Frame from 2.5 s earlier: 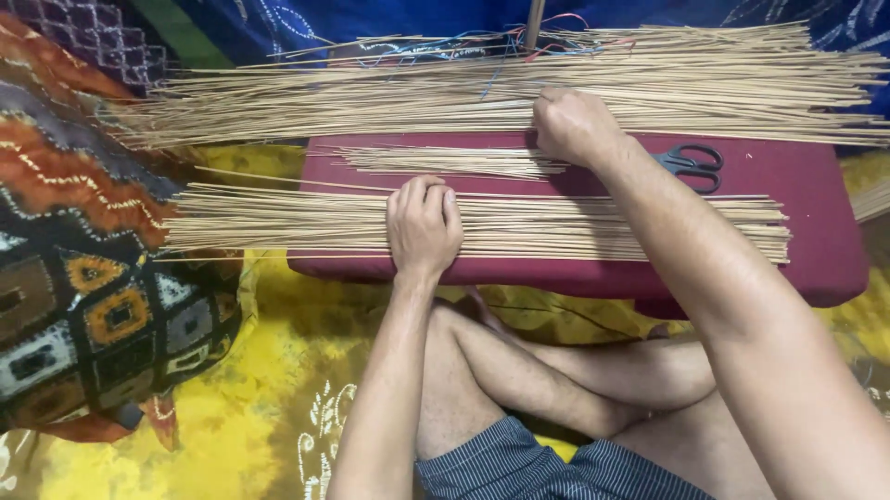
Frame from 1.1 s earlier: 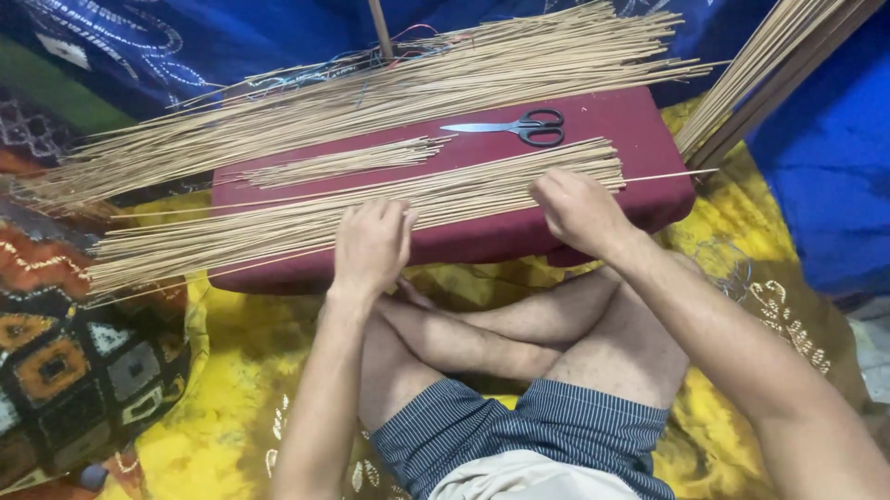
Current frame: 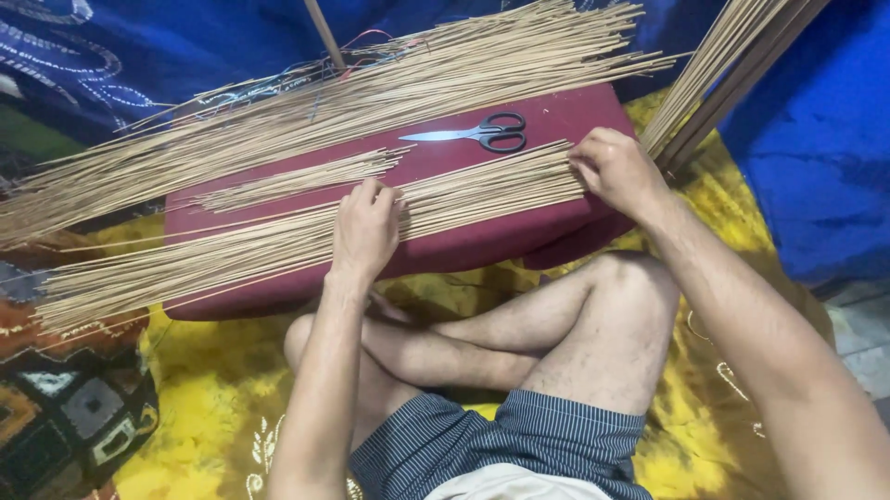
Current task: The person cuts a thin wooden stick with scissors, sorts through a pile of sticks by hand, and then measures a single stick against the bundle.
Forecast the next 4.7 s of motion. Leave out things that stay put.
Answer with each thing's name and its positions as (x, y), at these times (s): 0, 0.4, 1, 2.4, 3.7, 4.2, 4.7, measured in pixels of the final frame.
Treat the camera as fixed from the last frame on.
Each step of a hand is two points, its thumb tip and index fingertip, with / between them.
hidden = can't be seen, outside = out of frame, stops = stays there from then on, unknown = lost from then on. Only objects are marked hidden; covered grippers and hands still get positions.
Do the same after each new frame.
long thin wooden stick: (327, 222) (324, 219) (311, 230) (324, 251) (344, 267) (399, 243) (448, 252)
left hand: (399, 202)/(397, 197) (396, 205)/(400, 194) (383, 218)/(391, 210) (405, 238)/(408, 243) (432, 263)/(433, 255) (382, 259)/(382, 252) (428, 261)/(430, 254)
right hand: (574, 165)/(574, 160) (577, 158)/(576, 154) (578, 167)/(575, 154) (583, 198)/(594, 182) (488, 255)/(476, 227) (544, 228)/(541, 229) (475, 259)/(470, 256)

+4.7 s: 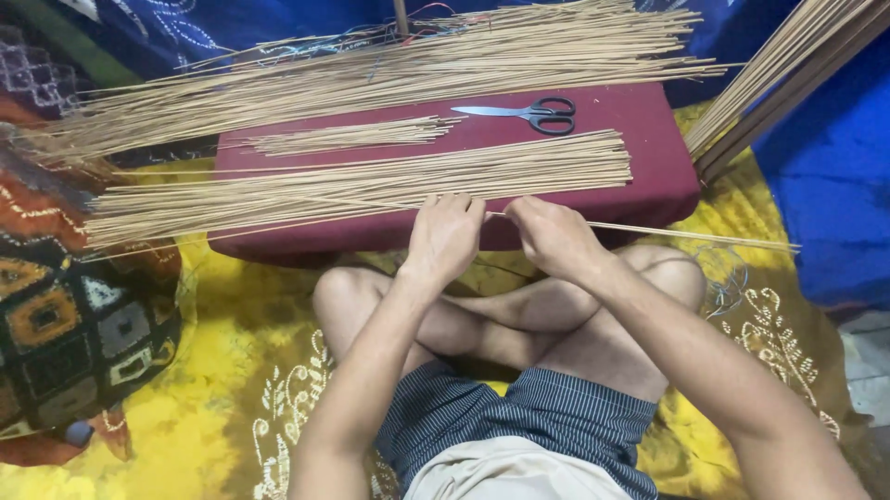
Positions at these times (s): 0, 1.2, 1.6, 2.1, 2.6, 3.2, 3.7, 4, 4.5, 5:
black-handled scissors: (528, 114) (528, 114) (528, 114) (528, 114) (518, 107) (525, 111) (487, 141) (480, 137) stops
long thin wooden stick: (494, 214) (487, 225) (503, 222) (485, 216) (488, 223) (501, 229) stops
left hand: (473, 220)/(476, 213) (453, 220)/(452, 224) (409, 188)/(403, 174) (438, 178)/(447, 161) (434, 176)/(448, 167) (444, 169)/(458, 162) (449, 170)/(462, 161) stops
right hand: (520, 224)/(514, 221) (499, 234)/(493, 226) (516, 229)/(506, 226) (496, 217)/(483, 220) (552, 111)/(554, 102) (536, 143)/(552, 125) (503, 156)/(533, 147) (479, 159)/(540, 136) (497, 145)/(527, 142) (501, 142)/(531, 135)

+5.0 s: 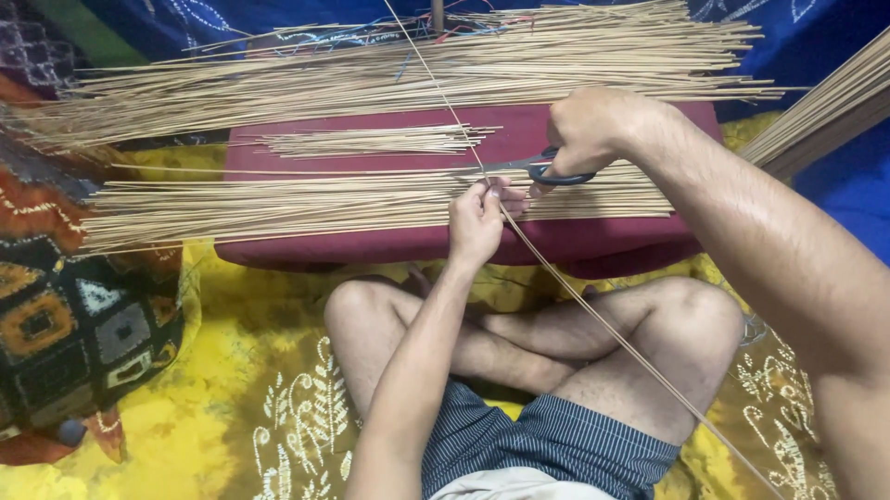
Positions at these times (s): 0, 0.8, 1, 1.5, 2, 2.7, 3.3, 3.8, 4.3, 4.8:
black-handled scissors: (531, 165) (550, 116) (568, 123) (579, 131) stops
long thin wooden stick: (538, 254) (607, 324) (608, 323) (606, 321) (574, 252) (658, 235) (593, 213) (498, 203) (432, 191) hidden
left hand: (497, 191)/(511, 184) (495, 189)/(507, 182) (494, 189)/(508, 182) (475, 180)/(490, 171) (388, 152)/(400, 139) (482, 217)/(488, 216) (522, 220)/(525, 213) (487, 215)/(486, 205) (477, 189)/(475, 189) (482, 180)/(479, 181)
right hand: (558, 168)/(591, 162) (580, 133)/(595, 131) (608, 136)/(605, 125) (548, 181)/(549, 192) (562, 248)/(557, 264) (568, 224)/(554, 220) (562, 226)/(553, 219) (603, 210)/(599, 207) (681, 191)/(675, 182) (676, 171)/(678, 158)

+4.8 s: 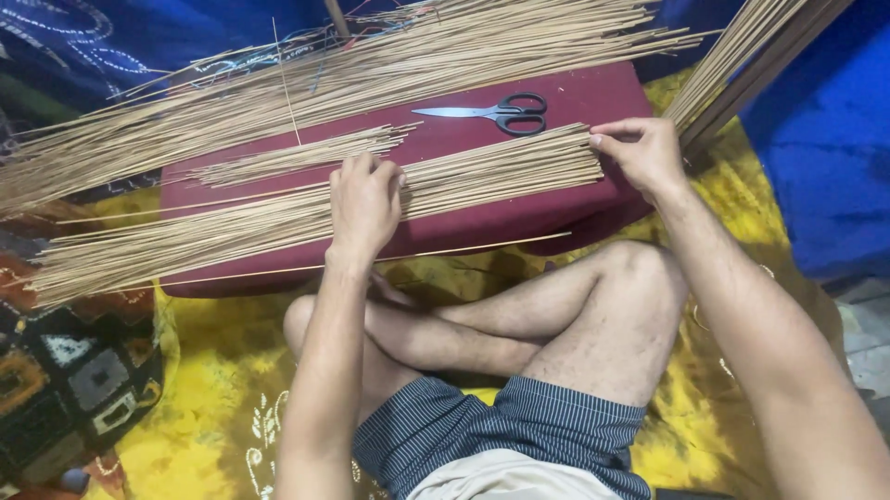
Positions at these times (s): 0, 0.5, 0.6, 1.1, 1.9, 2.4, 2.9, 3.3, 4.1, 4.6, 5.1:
short thin wooden stick: (285, 82) (285, 82) (285, 82) (285, 82) (285, 82) (285, 82) (285, 82) (284, 82) (330, 148) hidden hidden
thin wooden stick: (309, 268) (306, 273) (299, 277) (304, 289) (318, 226) hidden hidden hidden hidden hidden hidden
left hand: (400, 181)/(397, 182) (403, 237)/(395, 236) (403, 249)/(394, 245) (391, 254)/(389, 253) (364, 194)/(367, 190) (365, 199)/(364, 190) (289, 188)/(288, 183) (291, 195)/(293, 191) stops
right hand: (595, 139)/(595, 126) (558, 251)/(564, 236) (554, 248)/(561, 238) (581, 203)/(586, 200) (601, 153)/(598, 139) (611, 161)/(603, 147) (478, 146)/(476, 137) (304, 145)/(306, 141) (386, 126)/(378, 123) (391, 102)/(397, 103) (427, 89)/(425, 92)

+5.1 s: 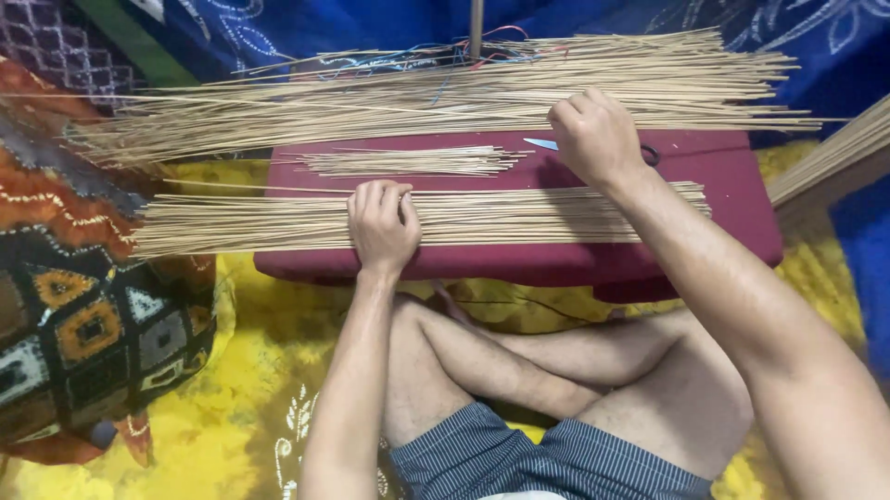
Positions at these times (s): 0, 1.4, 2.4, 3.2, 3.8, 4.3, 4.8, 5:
long thin wooden stick: (278, 103) (393, 223) (406, 217) (412, 214) (400, 248) (395, 251) (421, 259) (425, 264)
left hand: (404, 196)/(407, 189) (531, 224)/(536, 214) (527, 213)/(524, 206) (526, 206)/(518, 198) (529, 217)/(532, 222) (534, 233)/(534, 244) (566, 260)/(562, 266) (562, 264)/(566, 261)
right hand: (561, 115)/(558, 118) (686, 220)/(679, 214) (700, 208)/(702, 209) (711, 213)/(710, 204) (718, 203)/(739, 184) (725, 205)/(745, 186) (628, 262)/(620, 238) (610, 264)/(608, 267)

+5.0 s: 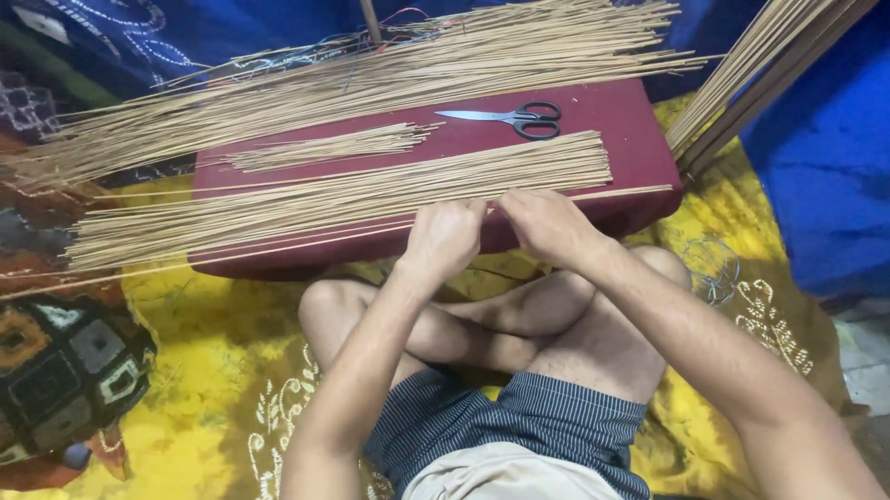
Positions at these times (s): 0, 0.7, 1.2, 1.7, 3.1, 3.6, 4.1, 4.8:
long thin wooden stick: (334, 239) (371, 218) (406, 218) (444, 222) (472, 215) (468, 225) (438, 213) (433, 214)
left hand: (470, 223)/(475, 221) (450, 219)/(448, 223) (434, 220)/(430, 228) (401, 221)/(402, 228) (413, 204)/(406, 188) (403, 182)/(409, 163) (388, 181)/(398, 168) (394, 182)/(405, 169)
right hand: (504, 214)/(506, 218) (499, 222)/(494, 221) (492, 232)/(493, 229) (515, 231)/(513, 229) (496, 222)/(482, 224) (488, 233)/(476, 235) (500, 169)/(496, 163) (528, 137)/(532, 115)

